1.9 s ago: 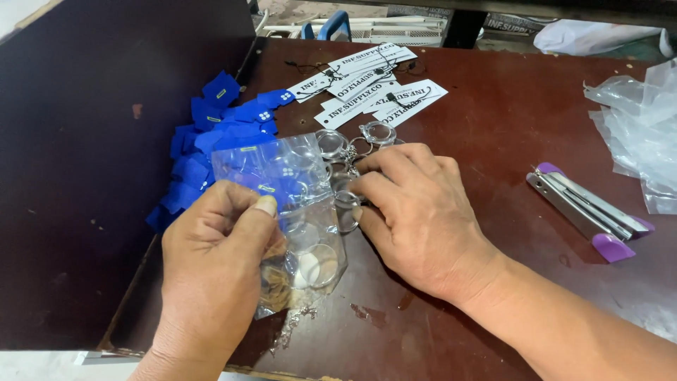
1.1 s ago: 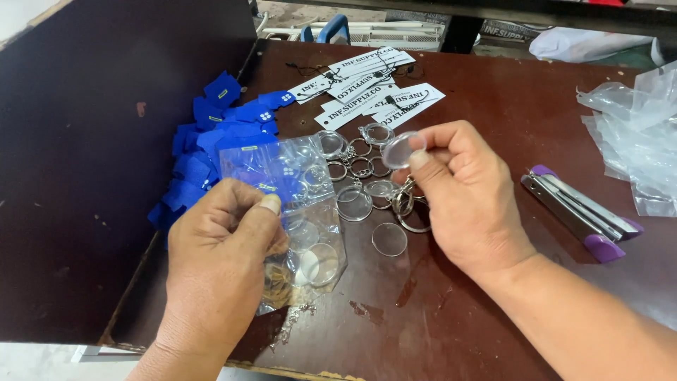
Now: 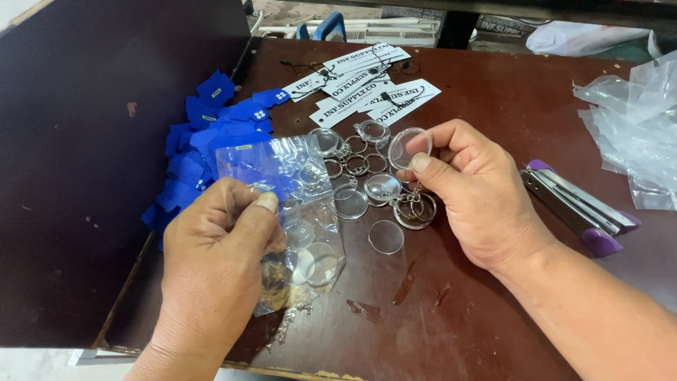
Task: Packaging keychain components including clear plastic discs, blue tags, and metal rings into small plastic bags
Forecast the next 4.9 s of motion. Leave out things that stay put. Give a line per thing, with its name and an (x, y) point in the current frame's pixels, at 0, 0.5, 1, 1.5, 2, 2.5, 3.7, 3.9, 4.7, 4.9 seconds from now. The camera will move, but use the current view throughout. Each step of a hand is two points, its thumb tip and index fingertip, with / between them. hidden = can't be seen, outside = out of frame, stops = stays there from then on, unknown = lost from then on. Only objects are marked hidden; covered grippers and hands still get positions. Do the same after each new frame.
small clear plastic bag: (286, 217) (286, 217) (296, 222) (333, 233) (336, 230) (361, 220) (385, 171) (385, 171) (395, 223) (388, 226)
clear round keychain with metal ring: (410, 157) (439, 138) (469, 134) (429, 161) (476, 124) (489, 131) (444, 192) (437, 193) (469, 204) (465, 210)
left hand: (267, 200)/(272, 227) (267, 200)/(275, 226) (276, 207)/(281, 229) (307, 215)/(304, 232) (308, 208)/(309, 221) (337, 205)/(340, 189) (466, 217)/(426, 166) (446, 217)/(412, 168) (392, 206)/(347, 211) (380, 200)/(331, 195)
right hand: (411, 159)/(411, 150) (449, 136)/(440, 133) (472, 134)/(470, 132) (433, 164)/(425, 165) (485, 129)/(478, 130) (500, 130)/(484, 131) (460, 204)/(447, 206) (467, 202)/(454, 203) (480, 207)/(468, 209) (478, 217)/(466, 216)

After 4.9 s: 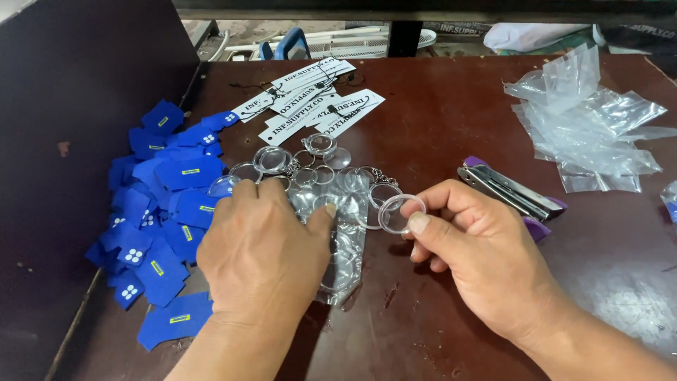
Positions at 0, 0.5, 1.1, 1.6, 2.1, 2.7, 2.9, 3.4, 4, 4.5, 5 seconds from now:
small clear plastic bag: (333, 237) (336, 232) (351, 245) (347, 250) (356, 267) (362, 272) (363, 274) (362, 274) (366, 282) (354, 271) (356, 272)
clear round keychain with metal ring: (402, 214) (400, 217) (409, 219) (399, 227) (432, 190) (426, 195) (428, 200) (392, 233) (378, 241) (357, 225) (383, 220)
left hand: (326, 212)/(279, 212) (307, 202)/(295, 217) (323, 210)/(336, 214) (324, 195)/(328, 223) (355, 226)/(331, 239) (366, 241)/(341, 243) (368, 244)/(341, 244) (368, 237)/(353, 249) (364, 246)/(360, 249) (341, 225)/(344, 212) (346, 233)/(351, 221)
right hand: (414, 219)/(404, 220) (412, 225)/(400, 224) (417, 219)/(405, 218) (405, 225)/(395, 226) (440, 191)/(432, 187) (432, 206)/(433, 191) (433, 210)/(433, 202) (406, 236)/(389, 222) (395, 244)/(379, 228) (389, 251)/(376, 210) (426, 216)/(415, 202)

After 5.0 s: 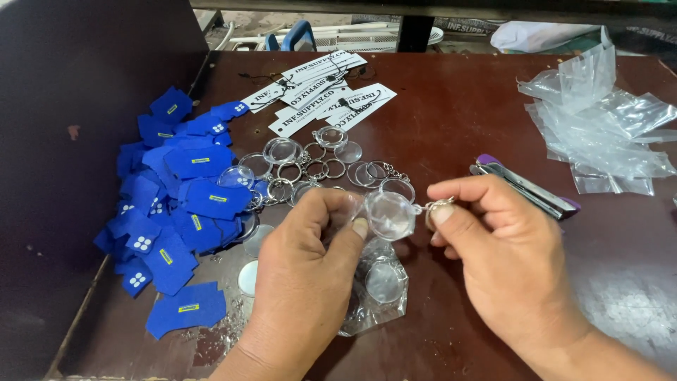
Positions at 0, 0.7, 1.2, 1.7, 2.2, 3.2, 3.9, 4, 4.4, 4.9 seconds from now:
small clear plastic bag: (370, 265) (370, 263) (368, 260) (364, 258) (363, 259) (371, 227) (373, 226) (374, 218) (383, 201) (382, 212)
clear round keychain with metal ring: (397, 214) (382, 211) (378, 215) (369, 222) (366, 229) (362, 199) (365, 246) (376, 252) (391, 248) (379, 257)
left hand: (359, 226)/(364, 214) (353, 216)/(361, 216) (339, 205)/(355, 212) (336, 203)/(340, 222) (336, 204)/(338, 211) (370, 201)/(348, 188) (359, 209)/(360, 201) (373, 206)/(359, 187) (368, 232)/(373, 226) (368, 205)/(366, 229)
right hand: (440, 211)/(429, 197) (398, 215)/(384, 194) (396, 206)/(393, 211) (395, 201)/(379, 166) (378, 211)/(381, 208) (396, 171)/(387, 132) (391, 171)/(381, 134) (400, 158)/(392, 124) (426, 137)/(425, 105) (410, 183)/(400, 182)

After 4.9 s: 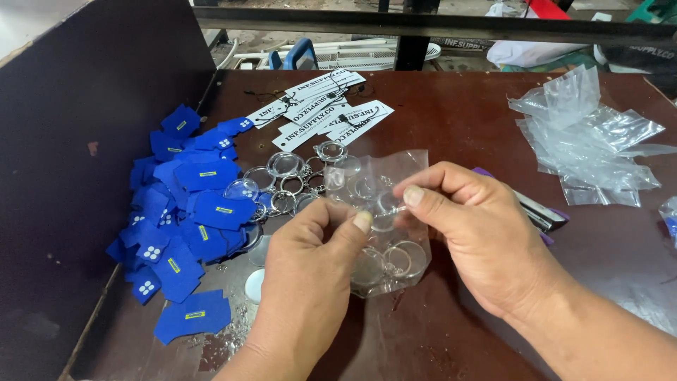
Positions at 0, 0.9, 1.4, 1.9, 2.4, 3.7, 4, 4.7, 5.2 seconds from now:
small clear plastic bag: (379, 222) (375, 239) (336, 214) (349, 232) (221, 202) (151, 195) (154, 191) (172, 200) (160, 199)
clear round keychain with metal ring: (376, 266) (364, 275) (333, 262) (345, 275) (233, 247) (178, 249) (181, 246) (194, 250) (190, 249)
blue tag with yellow label: (193, 316) (193, 316) (193, 316) (193, 316) (193, 316) (193, 316) (193, 316) (199, 301) (242, 224)
left hand: (365, 216)/(364, 239) (350, 227)/(337, 184) (310, 203)/(319, 209) (320, 216)/(331, 218) (199, 188)/(202, 191) (124, 192)/(121, 197) (128, 187)/(128, 191) (142, 200)/(148, 200) (122, 194)/(129, 200)
right hand: (405, 195)/(395, 194) (403, 224)/(397, 214) (399, 229)/(392, 215) (395, 236)/(390, 200) (270, 286)/(262, 283) (215, 278)/(213, 265) (213, 286)/(219, 272) (224, 283)/(226, 279) (261, 237)/(260, 244)

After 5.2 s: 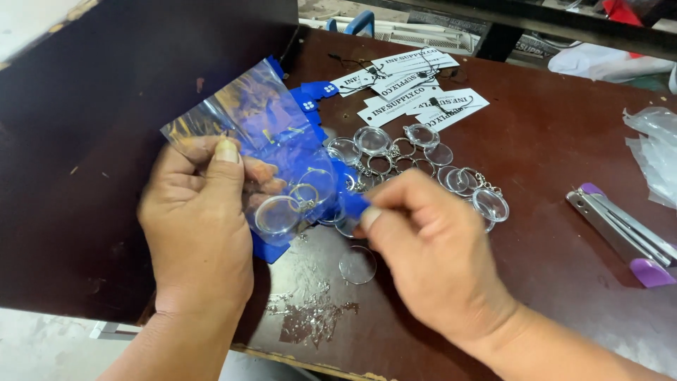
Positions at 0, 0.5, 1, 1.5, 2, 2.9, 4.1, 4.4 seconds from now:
small clear plastic bag: (262, 153) (327, 154) (443, 206) (475, 249) (476, 253) (486, 273) (481, 278) (481, 278)
clear round keychain with metal ring: (284, 213) (329, 218) (424, 259) (444, 287) (451, 293) (459, 303) (450, 311) (451, 315)
blue tag with yellow label: (350, 198) (449, 176) (523, 189) (550, 189) (560, 196) (512, 218) (519, 217) (548, 200)
left hand: (228, 140)/(233, 149) (298, 128)/(299, 137) (421, 171)/(423, 182) (450, 204)/(459, 209) (453, 206)/(462, 218) (504, 211)/(486, 225) (474, 217)/(470, 229) (473, 223)/(476, 223)
right hand: (370, 216)/(368, 223) (451, 212)/(478, 215) (525, 213)/(524, 178) (567, 192)/(568, 161) (574, 202)/(561, 191) (516, 210)/(514, 204) (532, 203)/(534, 211) (564, 196)/(573, 187)

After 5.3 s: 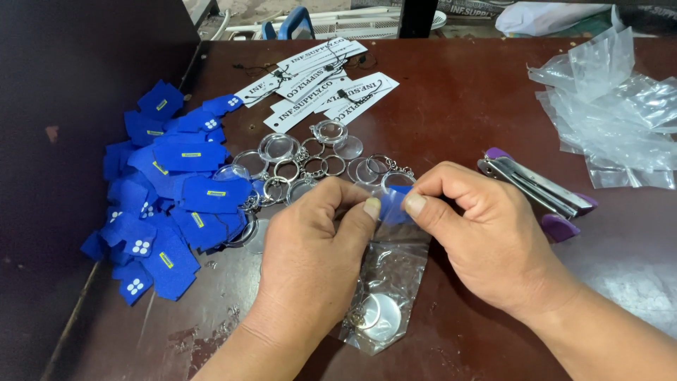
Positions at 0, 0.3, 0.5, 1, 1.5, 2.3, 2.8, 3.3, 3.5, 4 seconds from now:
blue tag with yellow label: (397, 204) (397, 205) (400, 206) (400, 206) (400, 198) (399, 198) (437, 167) (404, 219) (413, 188) (401, 209)
left hand: (370, 205)/(373, 219) (369, 205)/(370, 223) (378, 213)/(377, 221) (380, 214)/(383, 226) (369, 206)/(369, 229) (377, 203)/(361, 225) (382, 211)/(365, 227) (368, 196)/(362, 223) (361, 194)/(355, 226) (382, 206)/(377, 218)
right hand: (410, 198)/(412, 217) (410, 197)/(413, 217) (408, 199)/(414, 219) (407, 200)/(415, 217) (424, 182)/(408, 204) (413, 196)/(416, 212) (448, 181)/(445, 153) (418, 222)/(400, 219) (436, 193)/(425, 194) (412, 208)/(414, 212)

